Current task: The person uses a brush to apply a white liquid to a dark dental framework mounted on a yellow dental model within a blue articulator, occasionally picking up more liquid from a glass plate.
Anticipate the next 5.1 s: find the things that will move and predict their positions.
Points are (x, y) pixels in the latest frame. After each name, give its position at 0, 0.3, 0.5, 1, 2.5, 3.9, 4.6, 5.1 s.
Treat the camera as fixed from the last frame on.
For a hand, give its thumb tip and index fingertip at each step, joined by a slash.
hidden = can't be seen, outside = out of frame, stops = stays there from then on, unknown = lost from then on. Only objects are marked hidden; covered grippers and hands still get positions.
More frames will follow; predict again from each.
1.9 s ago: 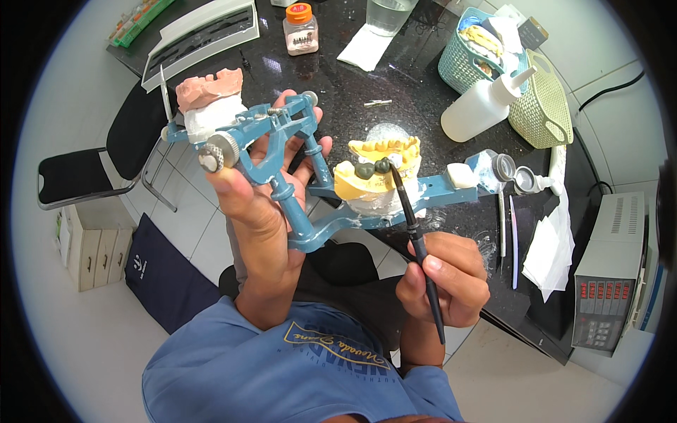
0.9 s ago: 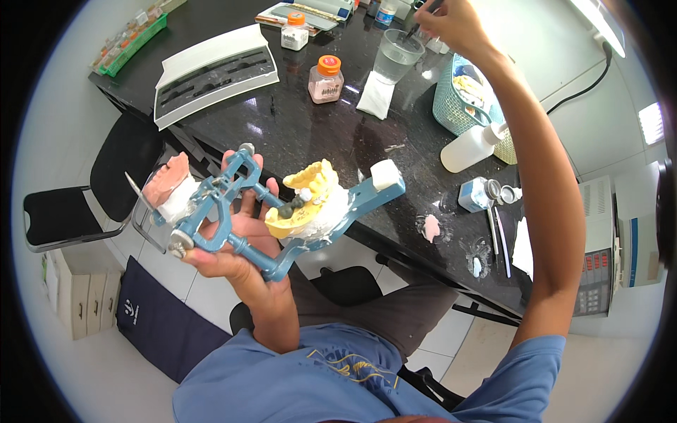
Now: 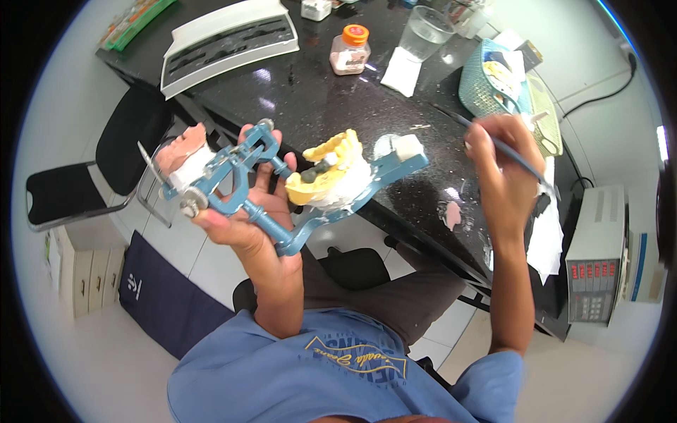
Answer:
black-handled brush: (504, 148) (450, 235) (428, 235) (412, 231) (412, 232) (413, 231) (521, 254) (560, 266)
blue dental articulator: (259, 196) (267, 192) (270, 194) (274, 194) (268, 197) (265, 197) (267, 203) (302, 210)
yellow dental model with dark framework: (327, 171) (343, 171) (345, 170) (349, 170) (344, 171) (342, 171) (348, 177) (366, 195)
left hand: (185, 229)/(220, 142) (199, 222)/(226, 139) (203, 224)/(231, 138) (212, 230)/(227, 136) (215, 238)/(219, 138) (205, 247)/(220, 138) (194, 251)/(214, 140) (196, 265)/(259, 161)
right hand: (473, 131)/(477, 128) (446, 261)/(469, 242) (419, 253)/(445, 244) (398, 248)/(427, 241) (398, 249)/(428, 243) (400, 247)/(430, 240) (508, 306)/(501, 254) (556, 246)/(564, 240)

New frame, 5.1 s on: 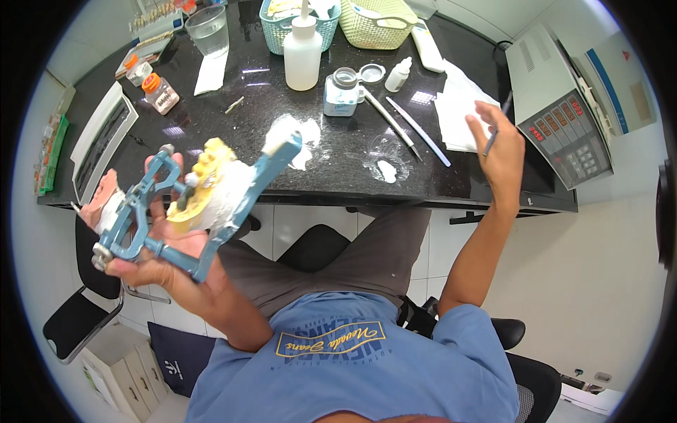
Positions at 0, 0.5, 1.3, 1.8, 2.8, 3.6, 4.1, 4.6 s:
black-handled brush: (495, 131) (503, 135) (436, 199) (407, 189) (575, 147) (271, 122) (236, 105) (242, 106)
blue dental articulator: (164, 222) (198, 221) (217, 229) (208, 237) (221, 215) (158, 171) (136, 151) (134, 148)
yellow dental model with dark framework: (206, 187) (270, 175) (304, 176) (292, 185) (302, 169) (236, 152) (202, 133) (205, 134)
folded white tissue: (461, 118) (467, 117) (352, 109) (351, 100) (530, 90) (480, 117) stops
left hand: (119, 284)/(119, 206) (133, 265)/(161, 165) (160, 254)/(165, 177) (188, 293)/(149, 199) (156, 242)/(189, 155) (137, 224)/(134, 114) (147, 186)/(131, 114) (142, 207)/(135, 112)
right hand: (471, 114)/(481, 104) (482, 116)/(496, 103) (345, 179)/(359, 160) (321, 183)/(322, 164) (563, 96)/(562, 92) (255, 195)/(226, 90) (223, 163)/(200, 89) (227, 162)/(210, 93)

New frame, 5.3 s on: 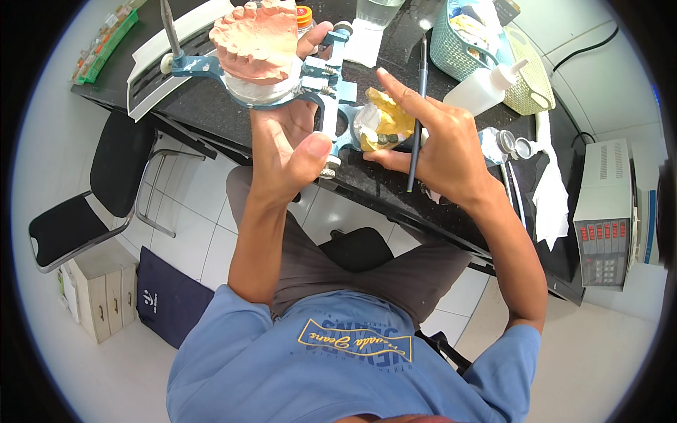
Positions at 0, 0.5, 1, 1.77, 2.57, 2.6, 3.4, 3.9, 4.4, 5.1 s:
black-handled brush: (420, 110) (417, 105) (414, 104) (520, 175) (553, 252) (563, 257) (537, 251) (533, 263) (525, 263) (524, 264)
yellow dental model with dark framework: (385, 122) (382, 118) (383, 114) (479, 176) (486, 224) (485, 224) (481, 214) (477, 214) (472, 227) (469, 228)
left hand: (334, 133)/(302, 38) (340, 145)/(314, 76) (344, 121)/(334, 92) (344, 174)/(282, 118) (480, 250)/(481, 197) (479, 247)/(479, 195) (476, 238)/(480, 195) (473, 237)/(476, 217) (462, 241)/(482, 204) (456, 239)/(460, 180)
right hand: (379, 156)/(381, 71) (373, 149)/(388, 67) (376, 143)/(388, 64) (441, 210)/(515, 97) (528, 259)/(552, 170) (552, 255)/(562, 178) (533, 259)/(541, 241) (516, 253)/(522, 248) (509, 252)/(516, 251) (504, 256)/(515, 252)

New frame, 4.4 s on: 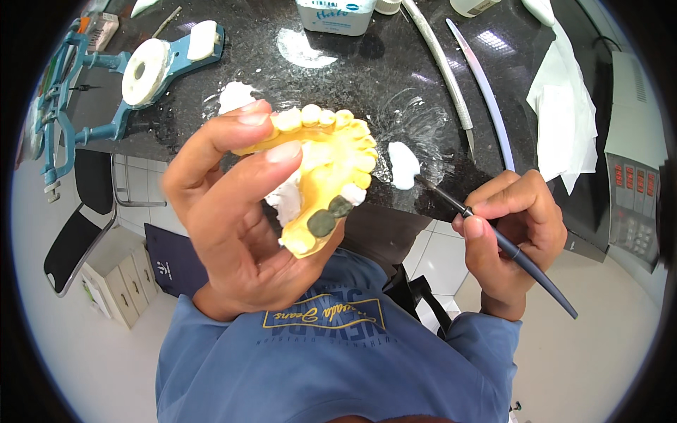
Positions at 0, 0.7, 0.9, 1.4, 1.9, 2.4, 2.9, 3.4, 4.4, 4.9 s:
black-handled brush: (499, 241) (498, 242) (490, 248) (459, 257) (461, 255) (462, 255) (462, 256) (461, 256) (494, 238) (496, 237)
yellow dental model with dark framework: (320, 174) (326, 174) (326, 175) (335, 176) (339, 177) (340, 178) (339, 178) (337, 179) (317, 168) (313, 163)
left hand: (343, 192)/(266, 132) (339, 186)/(213, 97) (334, 182)/(218, 103) (331, 187)/(230, 115) (328, 184)/(241, 115) (332, 184)/(246, 120) (335, 183)/(249, 121) (335, 181)/(251, 120) (353, 200)/(275, 99) (351, 207)/(202, 71)
right hand: (463, 213)/(485, 209) (454, 220)/(482, 212) (456, 252)/(488, 235) (437, 259)/(470, 250) (435, 253)/(466, 245) (438, 256)/(470, 246) (437, 257)/(467, 249) (437, 256)/(465, 245) (470, 225)/(485, 217) (467, 229)/(485, 217)

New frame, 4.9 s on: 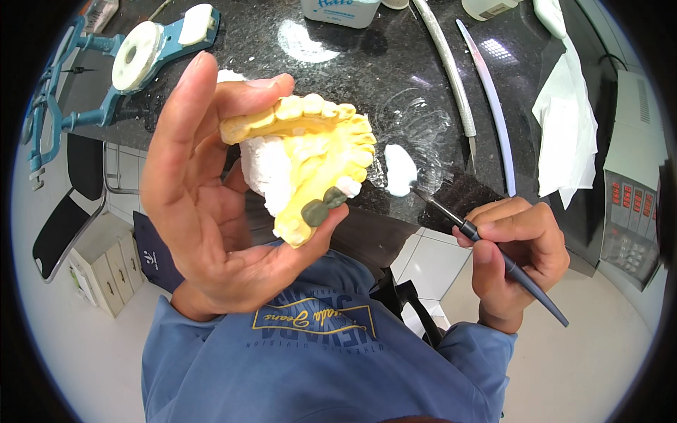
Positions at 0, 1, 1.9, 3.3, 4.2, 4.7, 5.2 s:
black-handled brush: (494, 250) (441, 256) (447, 256) (447, 256) (497, 247) (495, 251) (446, 263)
left hand: (347, 211)/(196, 51) (327, 185)/(231, 42) unknown
right hand: (464, 239)/(484, 228) (426, 274)/(459, 260) (420, 267)/(459, 259) (419, 266)/(454, 261) (466, 238)/(488, 224) (459, 250)/(486, 232) (417, 273)/(459, 271)

